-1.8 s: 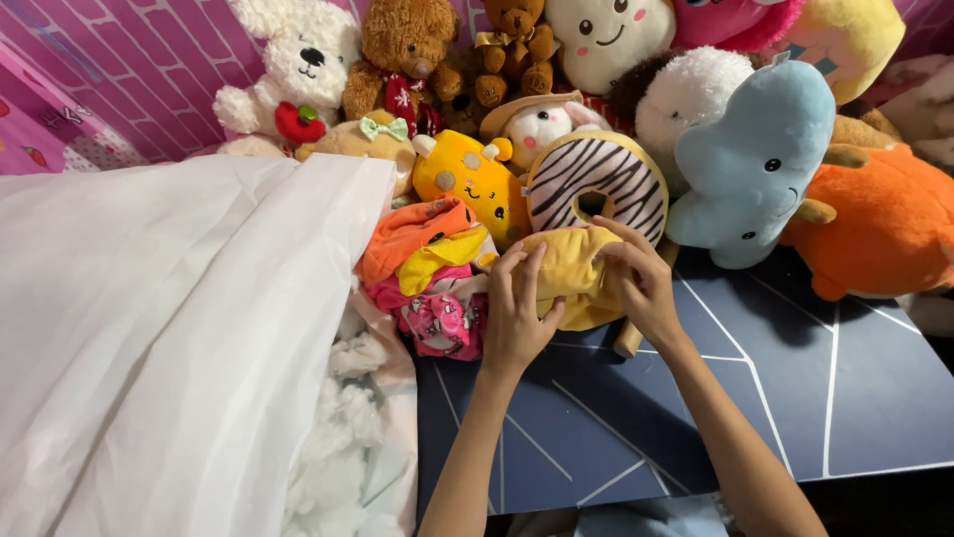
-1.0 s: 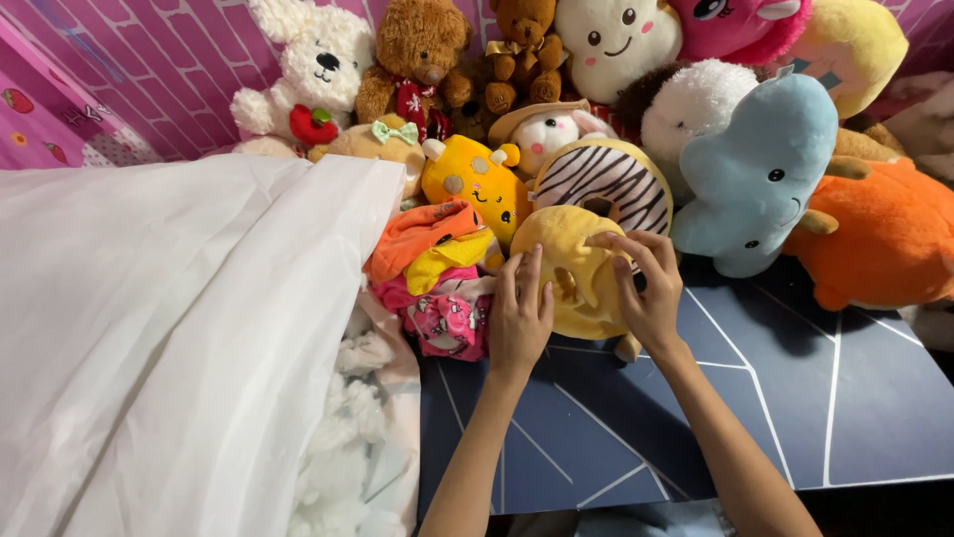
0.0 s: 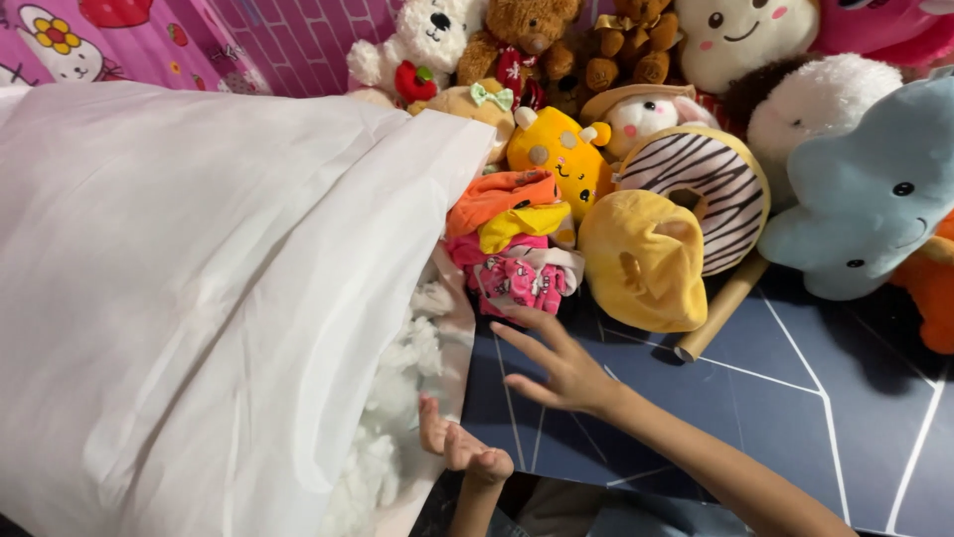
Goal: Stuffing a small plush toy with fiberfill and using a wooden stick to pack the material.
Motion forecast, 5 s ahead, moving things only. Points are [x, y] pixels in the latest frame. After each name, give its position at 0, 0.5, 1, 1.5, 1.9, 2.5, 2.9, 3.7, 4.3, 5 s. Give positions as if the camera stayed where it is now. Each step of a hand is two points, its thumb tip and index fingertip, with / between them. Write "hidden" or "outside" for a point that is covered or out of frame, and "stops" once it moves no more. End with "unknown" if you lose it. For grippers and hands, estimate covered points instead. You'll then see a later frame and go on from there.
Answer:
large white fiberfill clump: hidden hidden hidden hidden hidden hidden [458, 358] [507, 348] [643, 317] [709, 240]
left hand: [483, 459]/[453, 428] [458, 442]/[412, 406] [453, 436]/[410, 400] [451, 434]/[410, 396] [427, 452]/[385, 417] [432, 434]/[394, 399] [462, 387]/[424, 365] [483, 365]/[476, 328] [546, 360]/[537, 332] [633, 238]/[622, 234]
right hand: [506, 379]/[496, 328] [413, 332]/[409, 327] [450, 326]/[459, 336] [453, 333]/[418, 319] [400, 405]/[383, 362] [446, 362]/[446, 358] [470, 342]/[464, 334] [510, 367]/[496, 319] [643, 312]/[652, 297] [682, 234]/[704, 205]

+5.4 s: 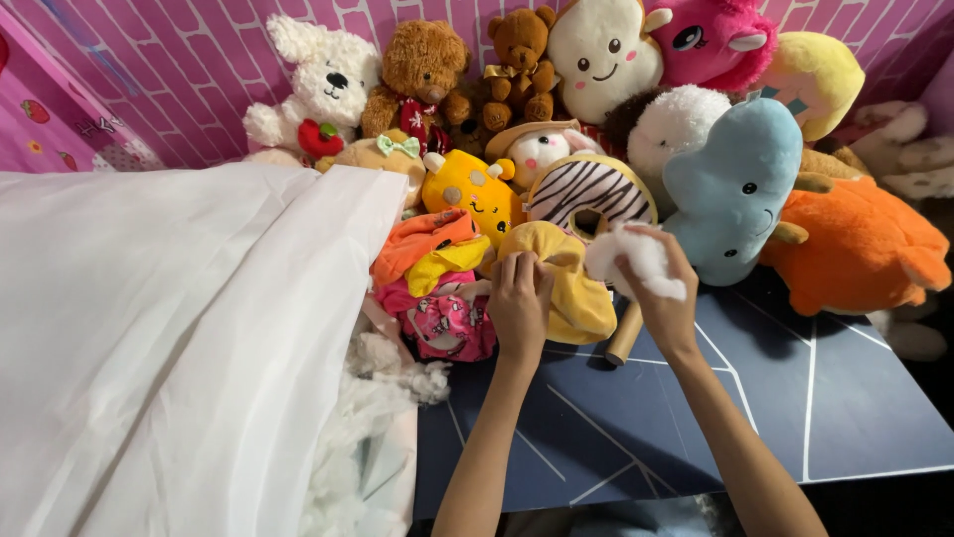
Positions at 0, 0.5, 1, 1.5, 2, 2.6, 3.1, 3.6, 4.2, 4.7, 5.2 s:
yellow donut plush cover: [563, 280] [552, 295] [556, 297] [553, 278] [551, 277] [540, 282] [538, 281] [543, 287] stops
large white fiberfill clump: [629, 260] [566, 271] [565, 269] [575, 271] [566, 291] [551, 273] [549, 289] [548, 291] [546, 294] [539, 297] [532, 299]
left hand: [535, 263]/[535, 268] [534, 266]/[536, 267] [546, 269]/[550, 280] [548, 278]/[537, 281] [547, 286]/[538, 270] [535, 285]/[533, 277] [527, 284]/[518, 275] [530, 283]/[526, 280] [525, 281]/[522, 233] [522, 274]/[532, 248] [515, 287]/[523, 257]
right hand: [610, 256]/[628, 227] [559, 272]/[561, 254] [567, 277]/[560, 246] [566, 280]/[577, 242] [566, 300]/[557, 272] [558, 266]/[557, 245] [550, 304]/[537, 262] [547, 271]/[544, 253] [555, 289]/[542, 260] [549, 271]/[537, 243] [542, 318]/[530, 244]

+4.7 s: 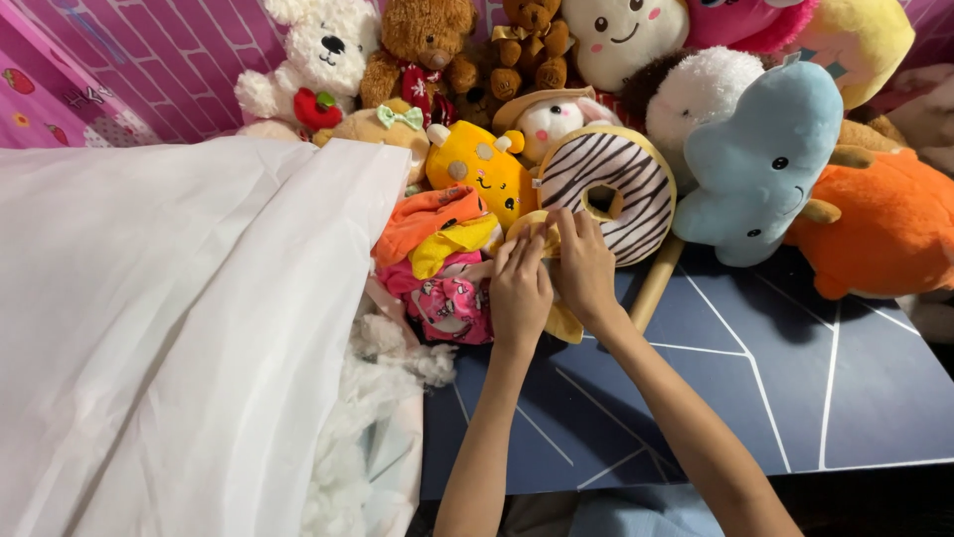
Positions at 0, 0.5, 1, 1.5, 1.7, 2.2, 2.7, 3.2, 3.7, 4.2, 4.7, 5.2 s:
yellow donut plush cover: [546, 268] [551, 275] [559, 273] [559, 279] [555, 275] [566, 278] [567, 278] [565, 277] [565, 270] [562, 278] stops
left hand: [533, 255]/[544, 228] [525, 268]/[534, 237] [556, 274]/[553, 238] [537, 267]/[538, 244] [540, 272]/[543, 247] [552, 261]/[549, 228] [549, 260]/[555, 230] [544, 258]/[554, 230] [560, 260]/[534, 249] [561, 268]/[548, 272] [559, 262]/[548, 267] [462, 331]/[484, 298]
right hand: [561, 251]/[549, 222] [554, 302]/[543, 223] [584, 261]/[568, 225] [558, 275]/[558, 234] [564, 262]/[558, 226] [581, 266]/[574, 231] [538, 368]/[529, 369] [509, 338]/[502, 340] [561, 349]/[553, 348] [581, 255]/[567, 207] [577, 266]/[571, 207] [533, 341]/[515, 324]

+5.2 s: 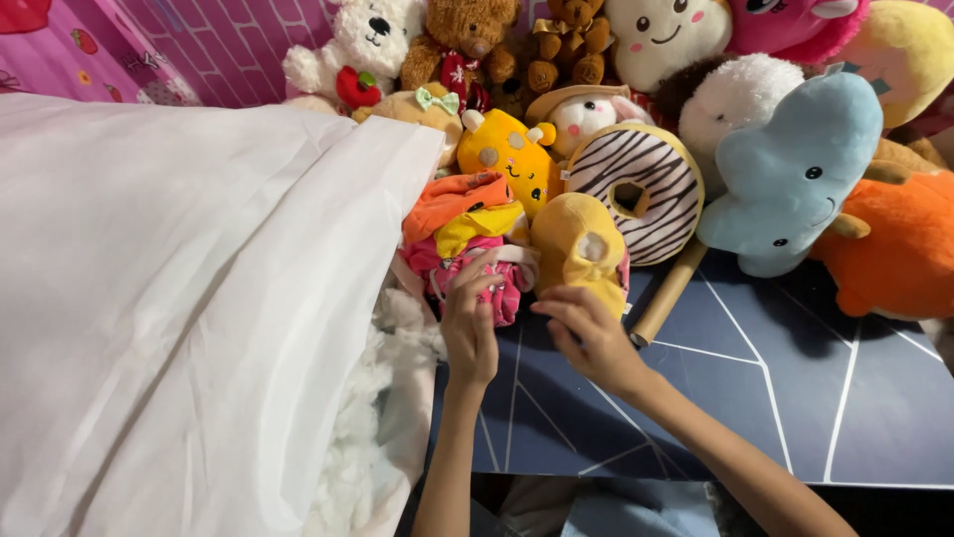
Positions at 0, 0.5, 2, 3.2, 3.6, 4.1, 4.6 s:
small white fiberfill tuft: [428, 343] [437, 351] [576, 240] [572, 243] [565, 241] [559, 239] [559, 246]
left hand: [481, 302]/[504, 275] [397, 352]/[423, 301] [558, 253]/[560, 244] [564, 265]/[559, 245] [560, 264]/[558, 243] [548, 249]/[554, 240] [550, 254]/[549, 252]
right hand: [548, 322]/[532, 304] [459, 361]/[448, 360] [584, 246]/[584, 232] [582, 257]/[580, 239] [577, 252]/[568, 236] [568, 244]/[558, 225] [556, 238]/[559, 234]

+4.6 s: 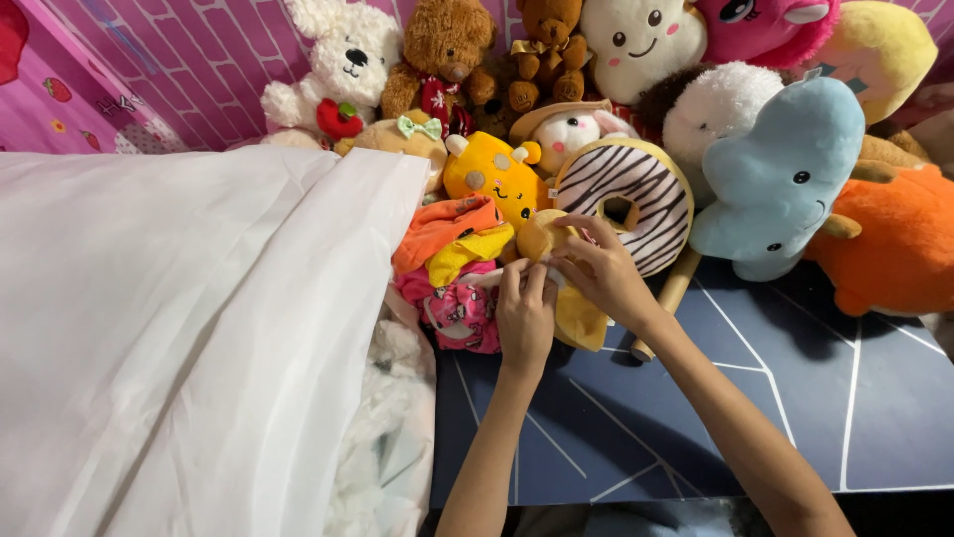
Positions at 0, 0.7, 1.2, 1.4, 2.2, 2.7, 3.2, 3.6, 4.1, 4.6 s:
left hand: [546, 277]/[544, 275] [546, 274]/[541, 260] [556, 290]/[553, 280] [556, 293]/[553, 281] [567, 287]/[563, 291] [563, 284]/[561, 279] [567, 284]/[564, 288] [566, 290]/[561, 297] [562, 290]/[555, 299] [557, 284]/[554, 286]
right hand: [550, 261]/[554, 257] [566, 260]/[564, 232] [584, 261]/[570, 236] [575, 259]/[568, 236] [577, 258]/[579, 248] [570, 273]/[579, 245] [589, 270]/[581, 251] [589, 269]/[581, 247] [575, 270]/[580, 248] [571, 266]/[576, 241]

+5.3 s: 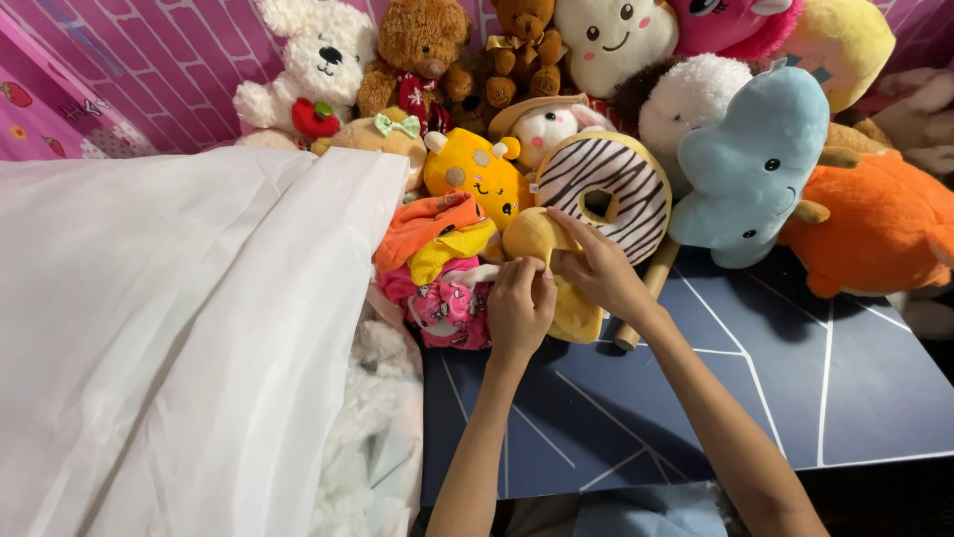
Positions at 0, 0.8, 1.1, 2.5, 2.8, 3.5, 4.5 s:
yellow donut plush cover: [558, 274] [563, 273] [563, 274] [607, 295] [576, 258] [594, 279] [564, 271]
left hand: [547, 270]/[542, 274] [568, 275]/[562, 275] [523, 261]/[529, 248] [580, 303]/[540, 222] [561, 291]/[521, 237] [606, 337]/[582, 259] [582, 286]/[559, 249]
right hand: [563, 256]/[546, 206] [574, 252]/[576, 221] [612, 235]/[606, 207] [629, 284]/[622, 223] [640, 260]/[654, 207] [630, 259]/[602, 242] [585, 250]/[583, 246]

